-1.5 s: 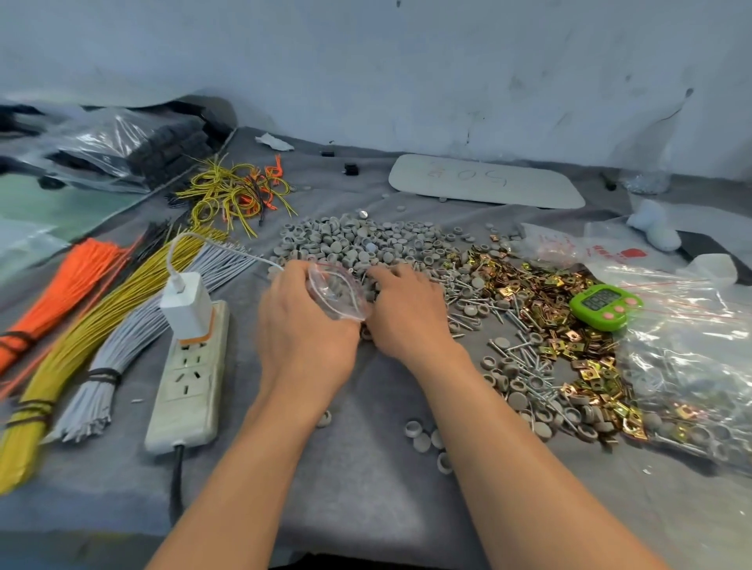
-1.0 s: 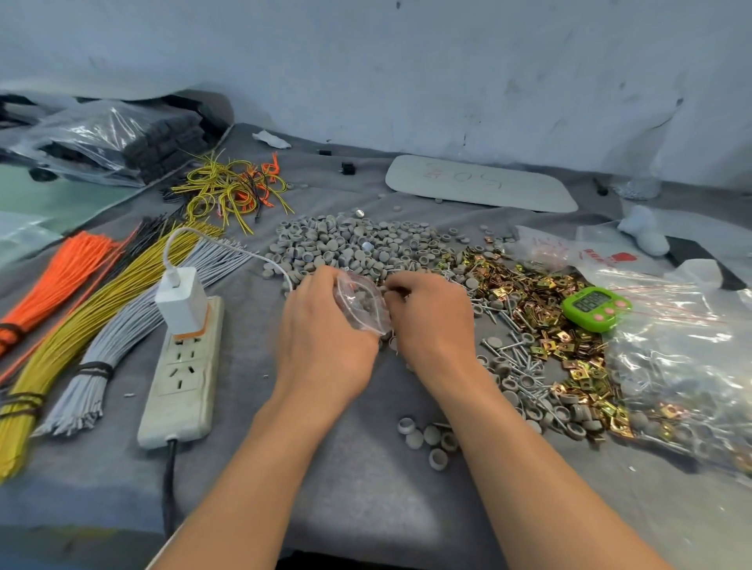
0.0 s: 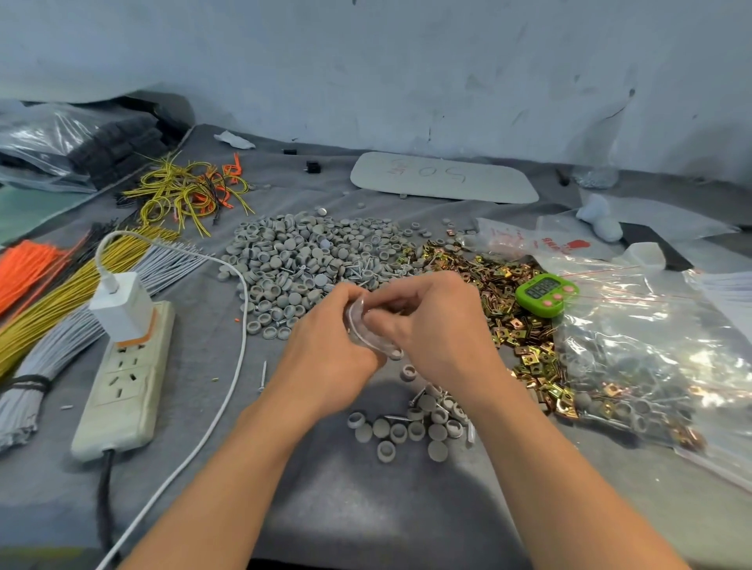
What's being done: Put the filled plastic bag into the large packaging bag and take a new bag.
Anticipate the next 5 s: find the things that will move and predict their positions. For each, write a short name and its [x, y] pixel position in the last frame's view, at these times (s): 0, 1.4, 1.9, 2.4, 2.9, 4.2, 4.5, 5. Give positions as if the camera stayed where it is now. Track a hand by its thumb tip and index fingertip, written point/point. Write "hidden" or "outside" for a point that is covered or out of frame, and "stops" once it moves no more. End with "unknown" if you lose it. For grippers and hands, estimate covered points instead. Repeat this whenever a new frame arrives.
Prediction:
small clear zip bag with hardware: [369, 331] [320, 299] [366, 329] [354, 314] [320, 290] [339, 300] [350, 300] [350, 301]
left hand: [383, 354]/[379, 313] [336, 310]/[316, 282] [381, 338]/[369, 311] [403, 345]/[386, 299] [355, 313]/[329, 270] [362, 317]/[340, 282] [367, 320]/[348, 280] [366, 321]/[348, 280]
right hand: [371, 319]/[361, 308] [381, 302]/[361, 291] [365, 323]/[354, 302] [355, 287]/[352, 256] [455, 339]/[413, 311] [448, 327]/[444, 330] [456, 358]/[444, 347] [432, 336]/[438, 311]

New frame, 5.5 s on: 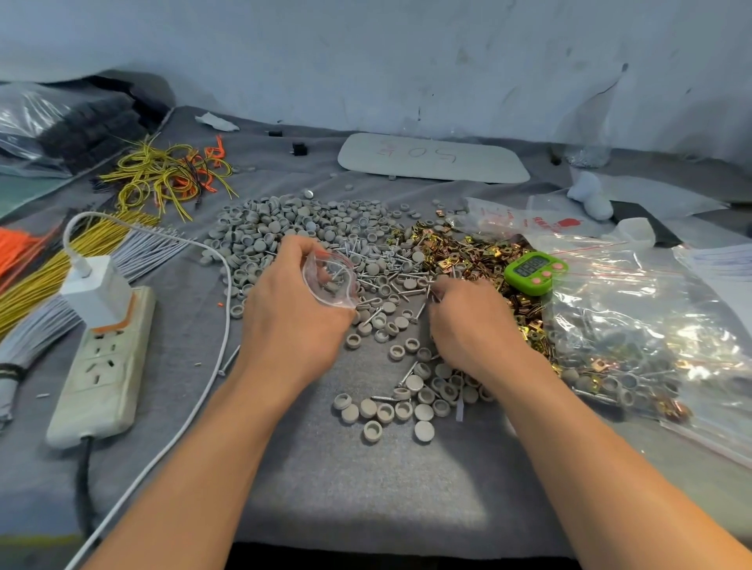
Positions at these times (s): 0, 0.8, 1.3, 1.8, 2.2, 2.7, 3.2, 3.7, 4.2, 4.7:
small clear zip bag with hardware: [330, 283] [336, 287] [339, 290] [364, 303] [330, 280] [331, 282] [338, 282] [367, 291] [372, 301] [349, 281]
left hand: [348, 302]/[327, 260] [357, 298]/[336, 262] [358, 299]/[336, 262] [393, 311]/[378, 277] [360, 307]/[336, 261] [361, 308]/[340, 259] [367, 307]/[350, 256] [384, 307]/[364, 265] [398, 319]/[387, 280] [372, 302]/[358, 257]
right hand: [443, 306]/[435, 295] [434, 294]/[444, 291] [408, 244]/[407, 251] [358, 289]/[352, 285] [425, 301]/[429, 285] [446, 318]/[427, 311] [435, 319]/[425, 326] [428, 249]/[419, 256] [385, 296]/[354, 296] [417, 322]/[413, 311]

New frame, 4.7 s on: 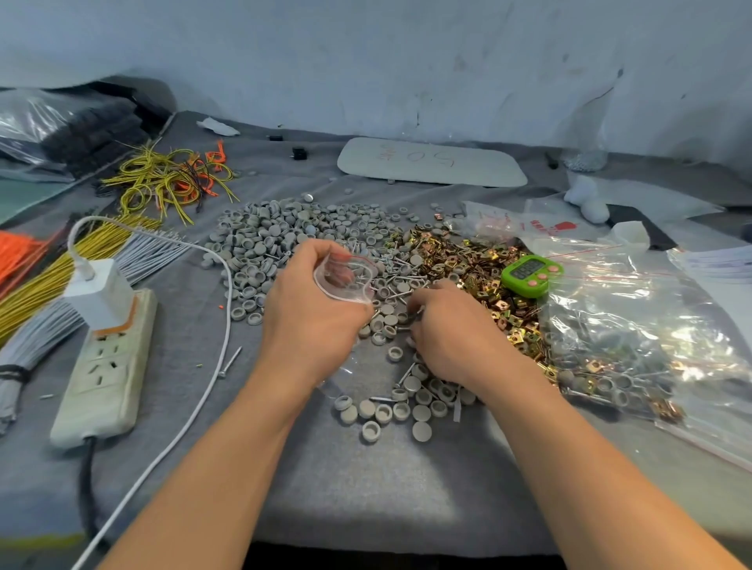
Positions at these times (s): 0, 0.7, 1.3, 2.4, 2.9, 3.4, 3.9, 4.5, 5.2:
small clear zip bag with hardware: [345, 284] [345, 287] [374, 304] [347, 288] [375, 315] [353, 295] [355, 290] stops
left hand: [368, 304]/[354, 261] [362, 309]/[349, 269] [392, 313]/[379, 283] [366, 313]/[353, 271] [389, 334]/[389, 299] [373, 323]/[359, 272] [376, 317]/[360, 267] stops
right hand: [413, 325]/[409, 314] [422, 308]/[411, 309] [374, 281]/[366, 282] [423, 332]/[406, 338] [382, 313]/[364, 308] [408, 317]/[402, 305] [409, 332]/[396, 331] [441, 322]/[429, 320] [447, 340]/[430, 342]

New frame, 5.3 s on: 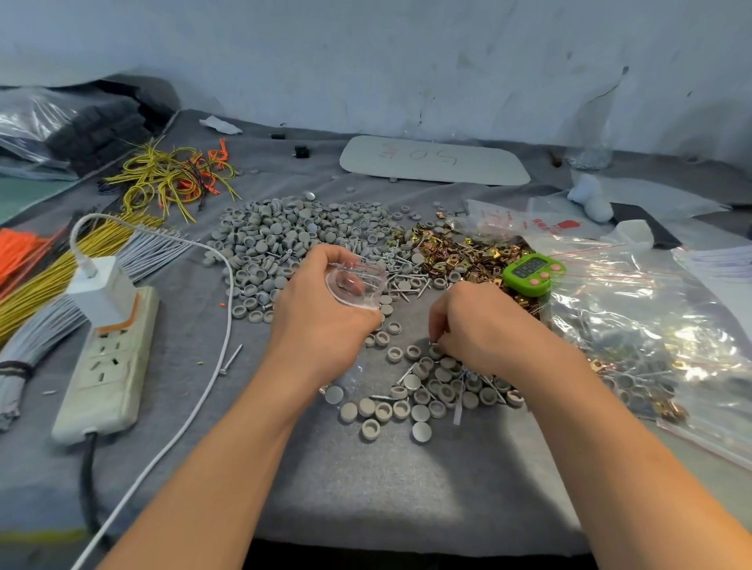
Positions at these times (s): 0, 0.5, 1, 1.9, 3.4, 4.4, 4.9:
small clear zip bag with hardware: [356, 288] [373, 297] [372, 296] [367, 291] [387, 326] [393, 328] [394, 329]
silver metal screw: hidden [433, 225] [399, 290] hidden hidden hidden hidden
left hand: [376, 314]/[362, 265] [390, 323]/[376, 272] [395, 328]/[376, 269] [388, 318]/[372, 265] [374, 277]/[372, 274] [390, 293]/[385, 280] [389, 297]/[383, 286]
right hand: [451, 338]/[434, 345] [424, 242]/[427, 237] [404, 280]/[392, 271] [445, 300]/[421, 303] [418, 284]/[410, 291] [403, 287]/[406, 293] [401, 285]/[403, 289]

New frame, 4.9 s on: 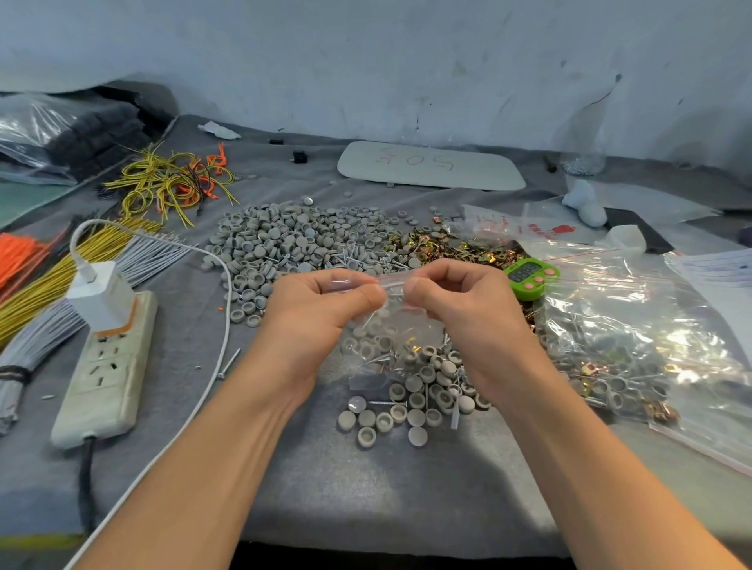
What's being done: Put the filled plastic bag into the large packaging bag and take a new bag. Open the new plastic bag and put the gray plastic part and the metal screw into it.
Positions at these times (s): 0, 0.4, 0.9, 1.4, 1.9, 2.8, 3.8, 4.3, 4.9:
small clear zip bag with hardware: [391, 331] [390, 336] [393, 331] [390, 325] [381, 309] [397, 273] [614, 318] [611, 321] [624, 330]
empty clear zip bag: hidden hidden hidden hidden hidden hidden hidden [710, 414] outside
left hand: [386, 299]/[380, 289] [400, 293]/[391, 285] [384, 285]/[378, 284] [364, 274]/[362, 289] [330, 236]/[368, 258] [388, 303]/[387, 294] [624, 355]/[614, 288] [645, 383]/[617, 302] [607, 371]/[615, 323]
right hand: [399, 288]/[400, 292] [397, 288]/[394, 290] [403, 287]/[407, 292] [414, 281]/[418, 290] [389, 302]/[379, 308] [389, 306]/[385, 308] [653, 333]/[667, 304] [705, 423]/[678, 388] outside

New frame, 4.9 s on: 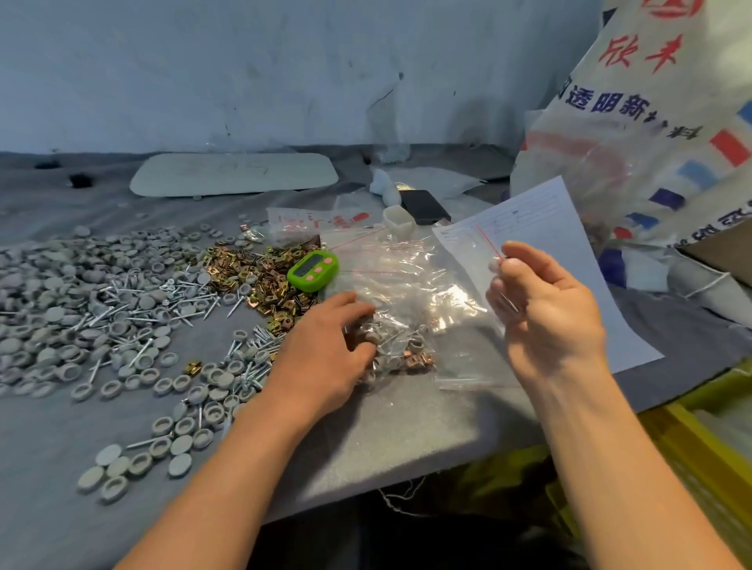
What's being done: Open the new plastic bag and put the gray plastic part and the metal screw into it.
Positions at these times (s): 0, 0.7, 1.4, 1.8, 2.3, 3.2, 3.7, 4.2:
empty clear zip bag: [479, 294] [471, 248] [303, 288] [182, 297] [112, 299] [127, 324] [153, 355] [145, 314]
left hand: [372, 340]/[374, 296] [479, 400]/[459, 343] [270, 290]/[277, 289] [167, 299]/[129, 271] [160, 308]/[164, 297] [197, 359]/[179, 358] [117, 348]/[101, 359] [129, 320]/[144, 309]
right hand: [497, 262]/[504, 248] [482, 243]/[481, 231] [330, 322]/[318, 308] [214, 329]/[209, 334] [167, 286]/[131, 330] [186, 332]/[182, 364] [208, 335]/[217, 365] [158, 331]/[132, 326]

